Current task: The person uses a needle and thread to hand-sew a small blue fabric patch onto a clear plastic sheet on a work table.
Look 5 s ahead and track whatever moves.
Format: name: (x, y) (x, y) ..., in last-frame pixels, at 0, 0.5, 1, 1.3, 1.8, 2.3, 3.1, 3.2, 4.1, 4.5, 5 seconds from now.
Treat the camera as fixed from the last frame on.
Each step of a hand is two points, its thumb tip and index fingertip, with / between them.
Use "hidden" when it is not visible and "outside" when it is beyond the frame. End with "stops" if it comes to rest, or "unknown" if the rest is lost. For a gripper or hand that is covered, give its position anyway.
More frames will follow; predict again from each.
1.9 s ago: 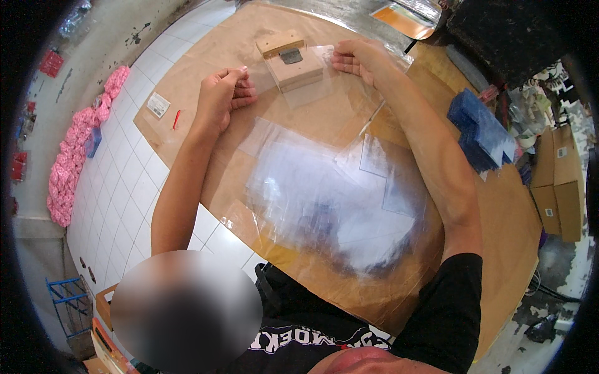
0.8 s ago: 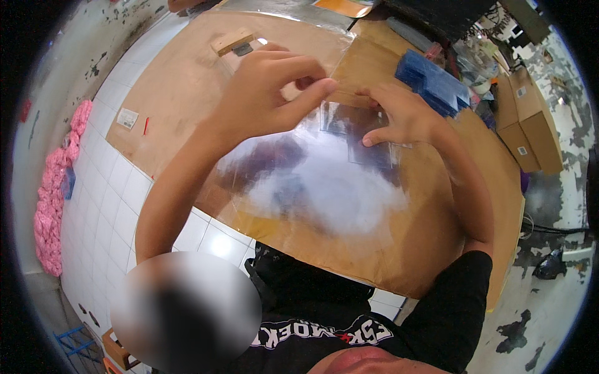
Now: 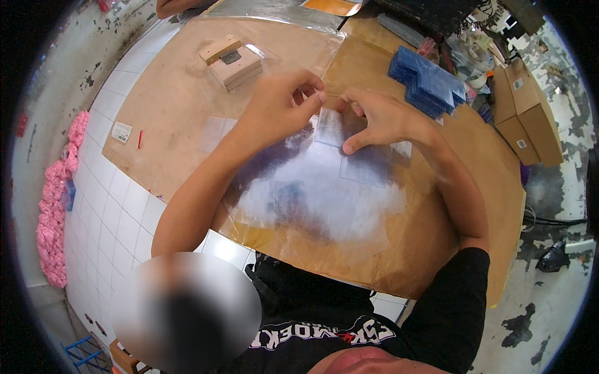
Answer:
clear plastic sheet: (351, 145) (350, 150) (362, 121) (357, 124) (356, 128) (358, 132) (359, 135) (358, 134) (358, 136) stops
left hand: (323, 97)/(319, 89) (325, 107)/(323, 89) (342, 114)/(349, 115) (340, 106)/(354, 88) (343, 109)/(356, 91) (346, 119)/(358, 104) (347, 123)/(357, 105) (348, 121)/(358, 103) (346, 126)/(357, 106) (348, 132)/(357, 114) (346, 129)/(357, 109)
right hand: (347, 148)/(345, 114) (335, 148)/(334, 107) (355, 96)/(350, 74) (355, 103)/(354, 80) (360, 102)/(359, 82) (361, 102)/(363, 93) (358, 113)/(362, 108) (360, 112)/(366, 100) (361, 109)/(362, 98) (361, 111)/(368, 104) (359, 112)/(362, 105)

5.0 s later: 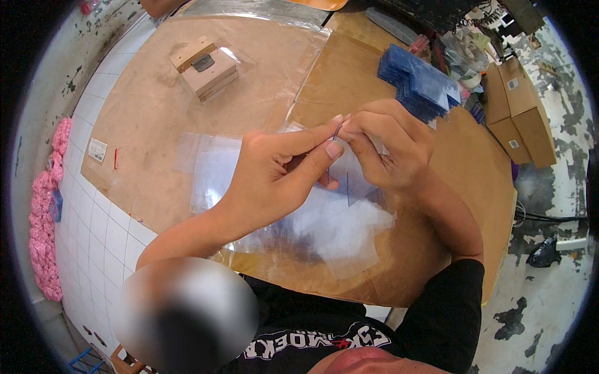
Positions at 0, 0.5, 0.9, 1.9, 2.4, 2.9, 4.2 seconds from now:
left hand: (330, 149)/(342, 123) (334, 148)/(345, 125) (329, 152)/(342, 125) (332, 148)/(343, 122) (331, 151)/(343, 125) (334, 145)/(344, 125) (318, 117)/(338, 133)

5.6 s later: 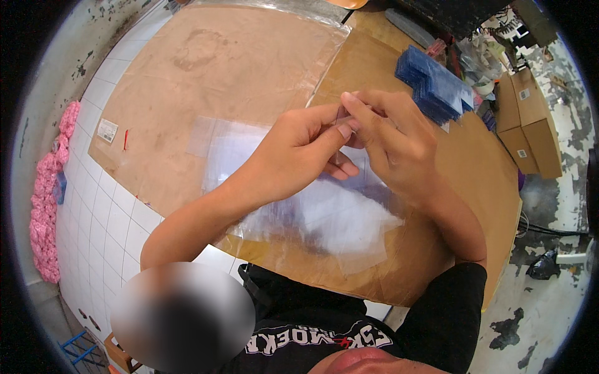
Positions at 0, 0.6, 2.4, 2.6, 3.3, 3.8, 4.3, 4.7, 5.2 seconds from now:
clear plastic sheet: (356, 145) (357, 148) (336, 149) (270, 110) (232, 64) (231, 61) stops
left hand: (350, 124)/(365, 128) (354, 135)/(367, 135) (328, 128)/(328, 107) (223, 86)/(225, 93) (193, 54)/(196, 69) (190, 52)/(192, 69) (186, 58)/(190, 69) stops
right hand: (357, 123)/(348, 100) (364, 130)/(357, 115) (324, 113)/(330, 88) (303, 72)/(305, 70) (265, 32)/(271, 38) (266, 28)/(270, 35) (267, 30)/(272, 35) (267, 30)/(271, 36) (269, 25)/(272, 34)

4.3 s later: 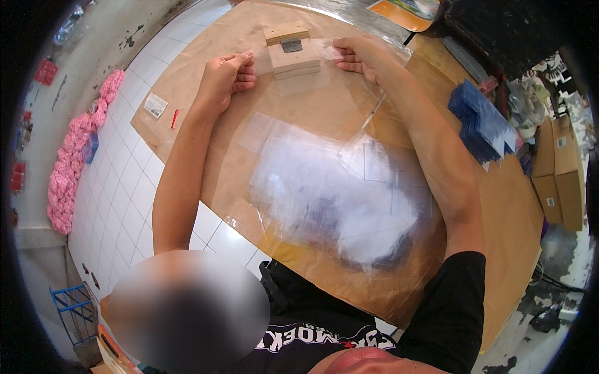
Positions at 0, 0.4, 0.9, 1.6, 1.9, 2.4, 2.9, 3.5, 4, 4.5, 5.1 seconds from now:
clear plastic sheet: (378, 168) (378, 168) (378, 168) (378, 168) (378, 168) (378, 168) (378, 168) (413, 163) (415, 179) stops
left hand: (250, 51)/(252, 63) (248, 51)/(250, 62) (246, 48)/(248, 59) (245, 56)/(240, 52) (244, 55)/(238, 52) (226, 45)/(223, 44) (345, 136)/(352, 135) (381, 114)/(385, 108) (398, 161)/(409, 147) (398, 162)/(412, 151) (399, 140)/(410, 156)
right hand: (333, 39)/(337, 45) (332, 40)/(336, 46) (336, 35)/(337, 44) (338, 40)/(338, 44) (339, 39)/(339, 44) (360, 9)/(363, 13) (411, 189)/(412, 141) (416, 154)/(412, 145) (411, 150)/(411, 130) (411, 161)/(414, 144) (409, 154)/(415, 152)

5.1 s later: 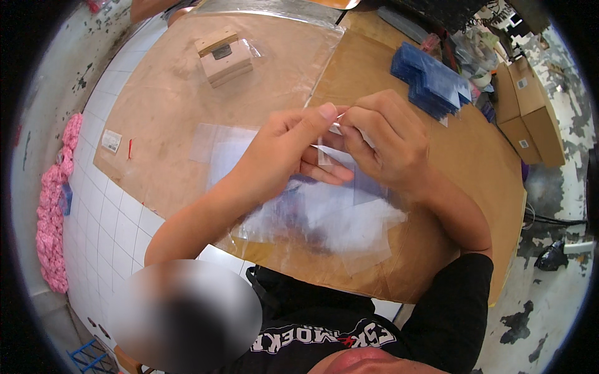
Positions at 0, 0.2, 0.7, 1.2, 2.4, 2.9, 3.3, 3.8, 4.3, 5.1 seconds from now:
clear plastic sheet: (348, 150) (346, 144) (334, 118) (348, 140) (347, 159) (345, 160) (345, 159) (345, 159) (340, 160) (340, 160)
thin transparent protective film: (339, 126) (359, 110) hidden hidden hidden hidden hidden hidden hidden hidden
left hand: (331, 114)/(351, 127) (313, 100)/(327, 112) (307, 109)/(312, 103) (333, 135)/(348, 131) (341, 151)/(345, 159) (338, 151)/(343, 159) (337, 149)/(345, 155) (340, 150)/(347, 155) (338, 152)/(345, 156) (339, 149)/(349, 147)
right hand: (347, 125)/(351, 121) (387, 94)/(394, 89) (339, 172)/(340, 167) (348, 120)/(335, 102) (344, 137)/(347, 130) (346, 144)/(344, 136) (341, 142)/(340, 132) (350, 149)/(339, 128) (345, 169)/(339, 134) (350, 159)/(338, 127)

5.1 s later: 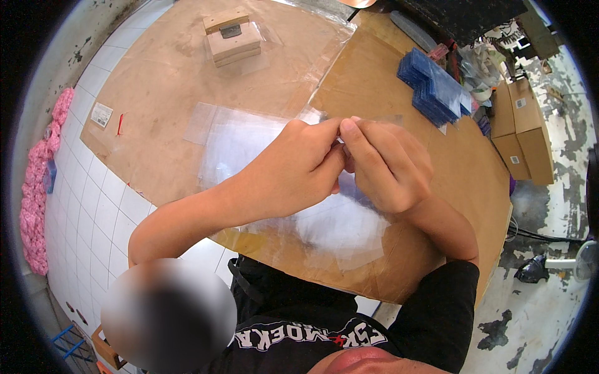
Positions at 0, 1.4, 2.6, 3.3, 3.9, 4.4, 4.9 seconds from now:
clear plastic sheet: (351, 154) (352, 158) (370, 140) (368, 95) (359, 117) (358, 143) (353, 151)
thin transparent protective film: hidden hidden (377, 117) (459, 89) hidden hidden hidden
left hand: (348, 143)/(356, 143) (344, 154)/(348, 160) (325, 91)/(340, 107) (303, 66)/(318, 81) (330, 95)/(337, 97) (346, 134)/(357, 131) (350, 136)/(357, 135)
right hand: (357, 155)/(353, 121) (355, 154)/(357, 131) (389, 106)/(390, 96) (512, 69)/(511, 70) (315, 195)/(305, 192) (359, 125)/(353, 101) (362, 140)/(361, 108)

